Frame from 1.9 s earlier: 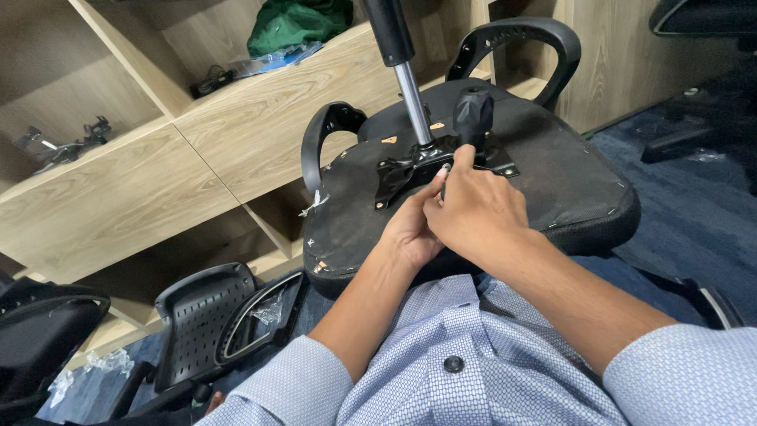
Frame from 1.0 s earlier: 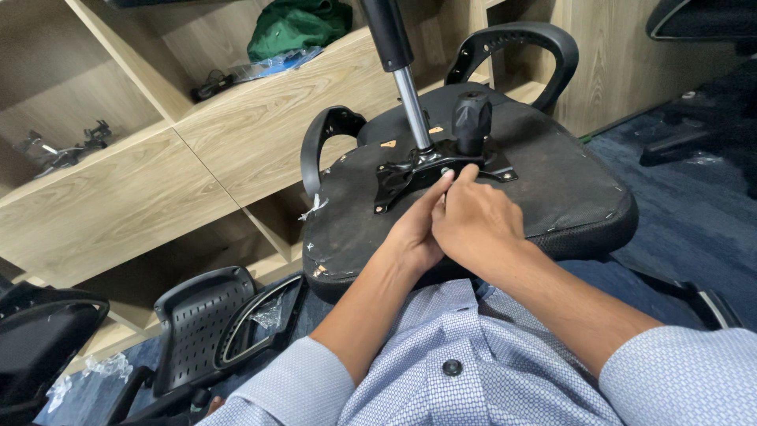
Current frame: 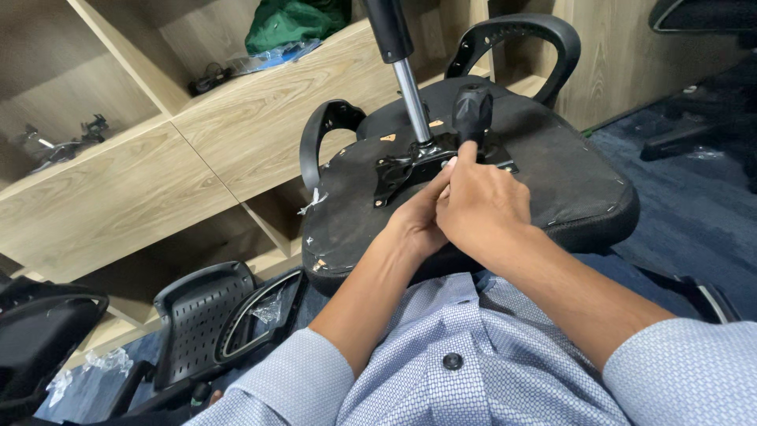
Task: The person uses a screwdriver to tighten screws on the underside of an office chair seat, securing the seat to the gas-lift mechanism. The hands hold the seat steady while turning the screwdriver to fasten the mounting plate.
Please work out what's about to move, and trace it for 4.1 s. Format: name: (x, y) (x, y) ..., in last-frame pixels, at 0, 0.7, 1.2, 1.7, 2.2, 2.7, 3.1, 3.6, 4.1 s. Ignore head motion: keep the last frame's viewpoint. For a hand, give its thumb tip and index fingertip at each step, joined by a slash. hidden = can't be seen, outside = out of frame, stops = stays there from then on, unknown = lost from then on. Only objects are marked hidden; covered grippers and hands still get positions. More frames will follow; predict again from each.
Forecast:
small dark-handled screwdriver: hidden (452, 186) (456, 185) (460, 178) (465, 169) (455, 182) (470, 169) (461, 173) (454, 177)
left hand: (452, 162)/(469, 174) (447, 172)/(464, 186) (451, 167)/(466, 183) (453, 159)/(466, 178) (446, 178)/(459, 186) (457, 164)/(461, 178) (447, 170)/(454, 190) (441, 169)/(457, 188) (441, 164)/(457, 179)
right hand: (448, 189)/(469, 168) (449, 195)/(474, 173) (447, 192)/(475, 170) (449, 189)/(470, 166) (459, 175)/(484, 162) (446, 198)/(474, 173) (454, 170)/(478, 157) (448, 172)/(474, 163) (440, 178)/(473, 165)

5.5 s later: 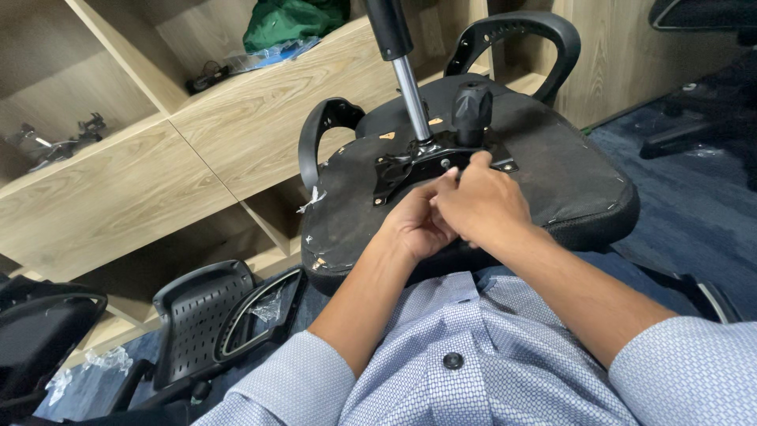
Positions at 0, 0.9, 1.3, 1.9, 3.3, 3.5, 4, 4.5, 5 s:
small dark-handled screwdriver: (459, 176) (457, 184) (457, 187) (464, 176) (451, 188) (454, 183) (451, 192) (460, 185) (462, 181)
left hand: (451, 163)/(449, 180) (448, 172)/(470, 190) (451, 168)/(463, 180) (451, 170)/(462, 187) (448, 166)/(463, 178) (443, 174)/(456, 189) (450, 166)/(470, 177) (455, 164)/(466, 180) (453, 170)/(456, 180)
right hand: (450, 176)/(478, 181) (442, 192)/(467, 170) (446, 203)/(479, 159) (450, 191)/(489, 168) (448, 194)/(465, 162) (444, 193)/(468, 178) (447, 192)/(464, 165) (450, 196)/(479, 152) (448, 198)/(488, 141)

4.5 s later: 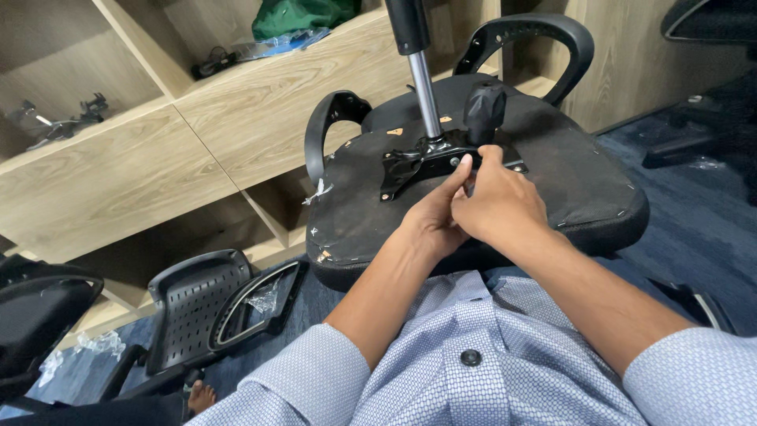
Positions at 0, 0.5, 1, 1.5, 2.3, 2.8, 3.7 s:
left hand: (464, 163)/(475, 180) (462, 169)/(465, 180) (462, 170)/(463, 192) (457, 172)/(469, 189) (460, 167)/(470, 182) (455, 177)/(466, 185) (462, 164)/(468, 186)
right hand: (460, 196)/(490, 152) (458, 198)/(500, 141) (461, 178)/(487, 176) (458, 169)/(487, 160) (452, 202)/(485, 160) (460, 180)/(498, 160) (460, 190)/(489, 158)

